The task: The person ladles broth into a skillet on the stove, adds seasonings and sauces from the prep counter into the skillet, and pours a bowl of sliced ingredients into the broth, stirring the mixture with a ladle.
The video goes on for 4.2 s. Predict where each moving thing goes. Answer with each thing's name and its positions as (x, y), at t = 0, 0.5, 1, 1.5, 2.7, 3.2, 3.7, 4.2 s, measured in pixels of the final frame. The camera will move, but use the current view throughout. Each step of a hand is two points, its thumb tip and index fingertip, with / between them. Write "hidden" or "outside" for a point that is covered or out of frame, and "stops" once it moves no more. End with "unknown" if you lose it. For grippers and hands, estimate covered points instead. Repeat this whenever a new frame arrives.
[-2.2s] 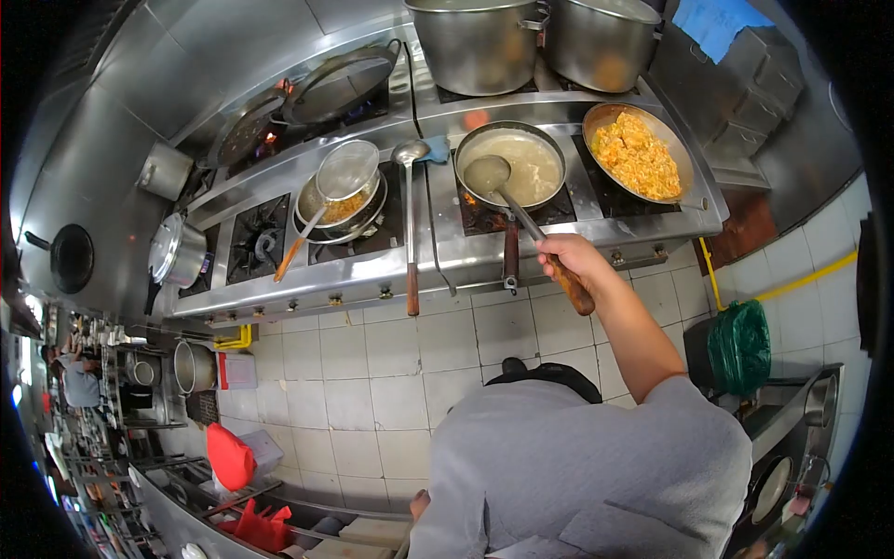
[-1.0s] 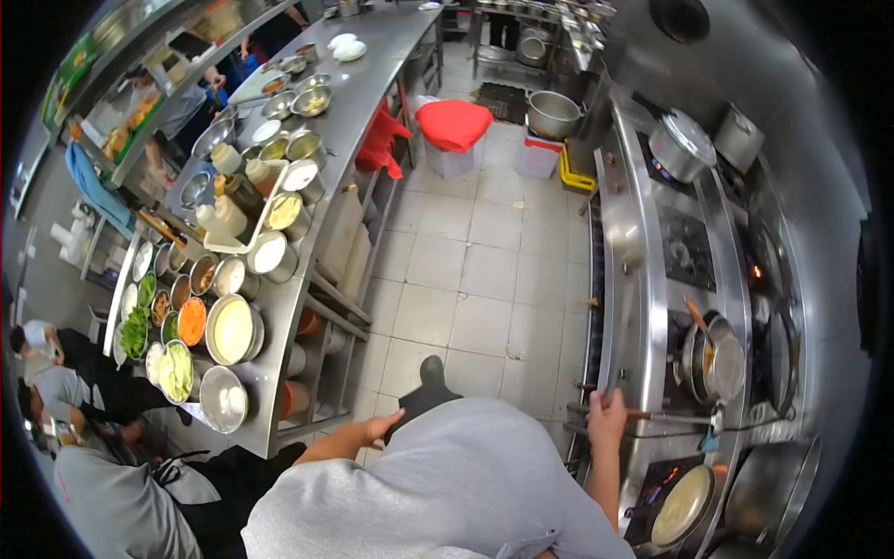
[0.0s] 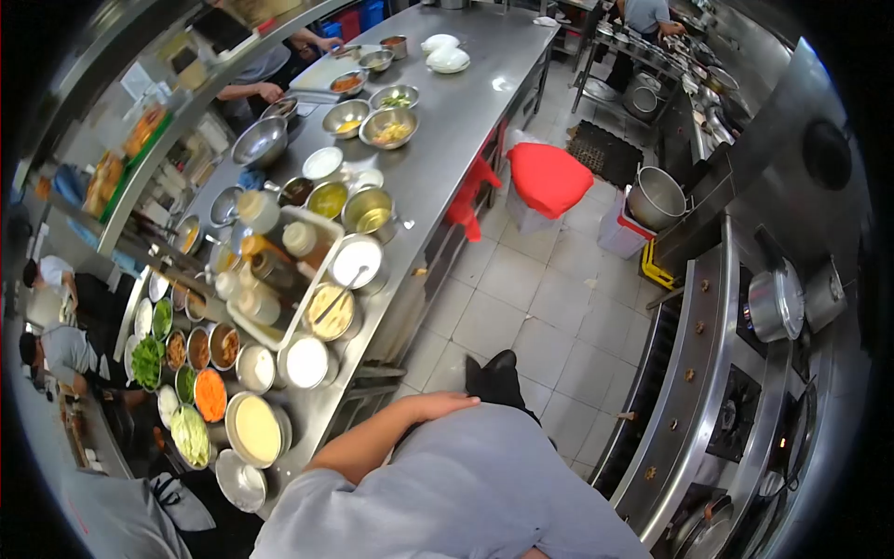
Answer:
long steel ladle with wooden handle: (602, 407) (596, 354) (583, 358) (571, 361) hidden (596, 424) hidden hidden
steel bowl for sliced ingredients: (388, 129) (388, 129) (388, 129) (420, 125) (437, 156) (416, 161) stops
dark sauce squeeze bottle: (279, 274) (279, 274) (279, 274) (279, 274) (279, 274) (279, 274) (276, 284) (275, 293)
left hand: (480, 397)/(478, 406) (501, 271)/(482, 288) (449, 154)/(447, 161) (435, 133)/(441, 139) (444, 170)/(454, 177) (251, 227)/(226, 223) (269, 269)/(243, 246) (276, 335)/(256, 290)
right hand: (561, 463)/(566, 472) (597, 366)/(599, 376) (604, 351)/(605, 359) (561, 376)/(558, 383) (546, 473)/(548, 471) (571, 471)/(573, 470) (521, 516)/(521, 519) outside

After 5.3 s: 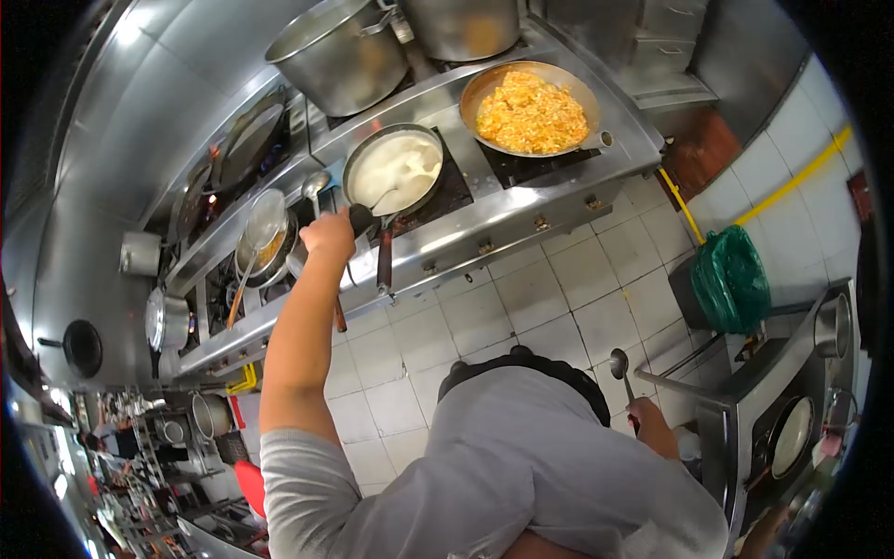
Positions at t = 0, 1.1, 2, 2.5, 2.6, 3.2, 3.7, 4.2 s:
long steel ladle with wooden handle: (627, 389) (498, 212) (402, 236) (435, 205) (434, 193) (417, 189) (432, 206) (440, 226)
dark sauce squeeze bottle: (349, 224) (329, 267) (354, 372) (367, 374) (371, 381) (396, 454) outside outside
left hand: (347, 241)/(340, 210) (333, 267)/(313, 238) (357, 368)/(337, 352) (375, 369)/(346, 353) (381, 378)/(349, 362) (402, 451)/(366, 451) outside outside
right hand: (628, 404)/(627, 412) (525, 295)/(533, 293) (418, 260)/(419, 262) (460, 260)/(462, 249) (467, 246)/(469, 226) (471, 216)/(451, 187) (463, 236)/(453, 211) (464, 264)/(472, 258)

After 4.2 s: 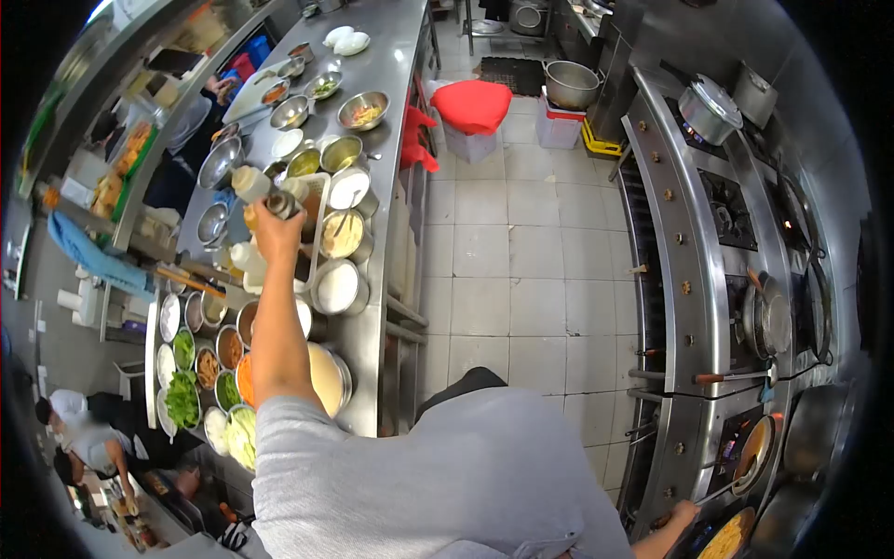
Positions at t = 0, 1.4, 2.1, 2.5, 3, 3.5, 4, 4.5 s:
long steel ladle with wooden handle: (714, 495) (734, 475) (752, 536) (756, 557) hidden (757, 555) (754, 540) (757, 532)
long steel spoon: hidden hidden (634, 274) (737, 389) (778, 460) (798, 457) hidden (791, 492)
left hand: (302, 208)/(265, 193) (382, 116)/(377, 102) (623, 241)/(611, 224) (779, 417)/(779, 410) (787, 445)/(785, 442) (812, 428)/(809, 430) unknown
right hand: (684, 499)/(682, 503) (701, 490)/(692, 496) (721, 528)/(716, 527) (713, 547)/(712, 543) (711, 557)/(711, 553) (708, 550)/(709, 544) (705, 543)/(707, 536) (719, 529)/(714, 529)

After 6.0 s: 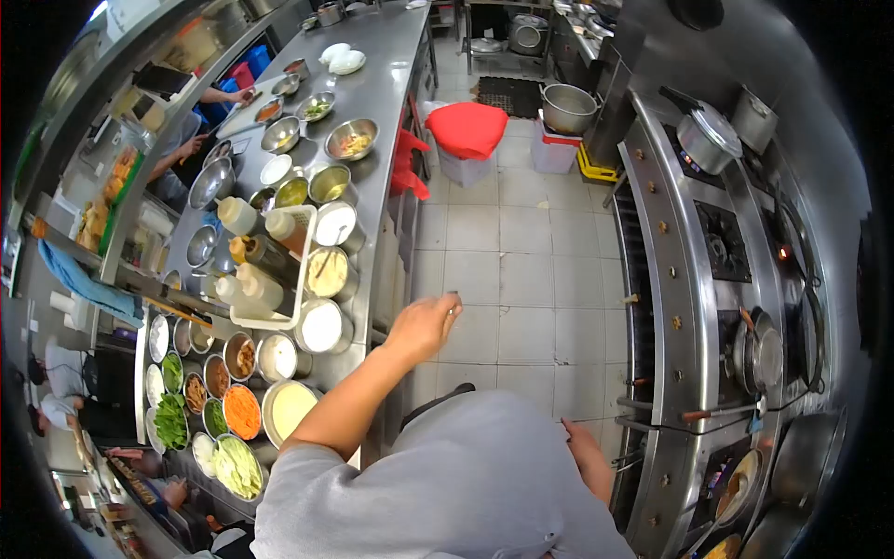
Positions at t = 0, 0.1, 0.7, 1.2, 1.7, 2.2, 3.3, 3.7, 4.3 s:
steel bowl for sliced ingredients: (352, 140) (352, 140) (352, 140) (352, 140) (352, 140) (358, 111) (621, 386) (662, 402) (734, 451)
long steel spoon: (450, 316) (429, 263) (360, 188) (333, 159) (355, 156) hidden hidden hidden hidden
left hand: (458, 306)/(453, 300) (437, 257)/(433, 251) (379, 123)/(377, 123) (364, 156)/(361, 161) (352, 122)/(357, 135) (368, 119)/(374, 118) (610, 382)/(603, 388) (656, 405)/(649, 410) (734, 446)/(729, 449)
right hand: (559, 436)/(571, 414) (552, 421)/(565, 401) (566, 286)/(572, 273) unknown

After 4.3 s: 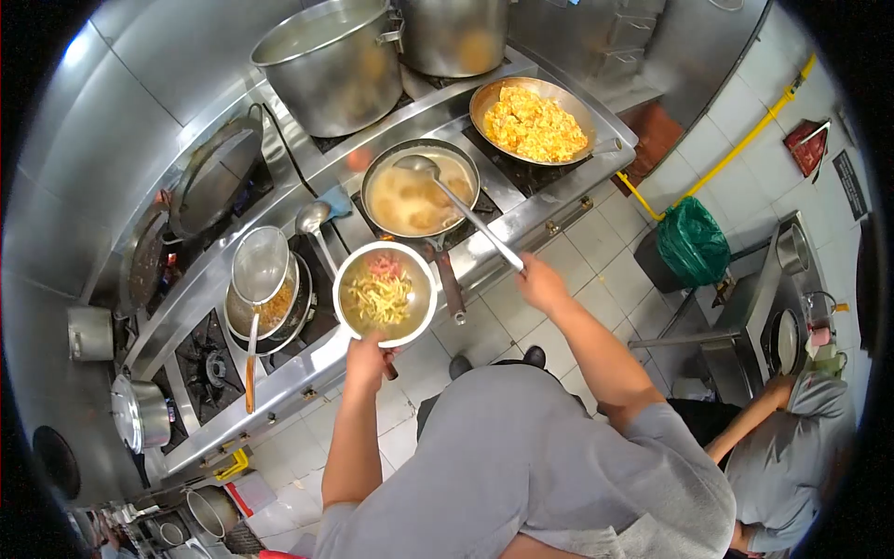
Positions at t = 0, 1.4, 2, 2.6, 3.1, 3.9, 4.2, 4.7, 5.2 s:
long steel ladle with wooden handle: (475, 219) (527, 228) (523, 232) (509, 217) (552, 216) (530, 216) (525, 212) (493, 218) (493, 210)
steel bowl for sliced ingredients: (384, 293) (397, 145) (352, 187) (374, 195) (399, 180) (391, 161) (349, 198) (338, 277) (344, 297)
left hand: (380, 328)/(388, 325) (382, 185)/(361, 154) (363, 218)/(352, 208) (355, 210)/(364, 220) (374, 183)/(380, 205) (377, 188)/(350, 170) (340, 232)/(308, 222) (338, 313)/(309, 304) (341, 332)/(316, 321)
right hand: (516, 270)/(520, 250) (575, 291)/(575, 267) (577, 294)/(574, 268) (590, 273)/(574, 247) (625, 254)/(601, 226) (600, 254)/(573, 228) (583, 267)/(572, 236) (543, 259)/(530, 234) (534, 257)/(530, 230)

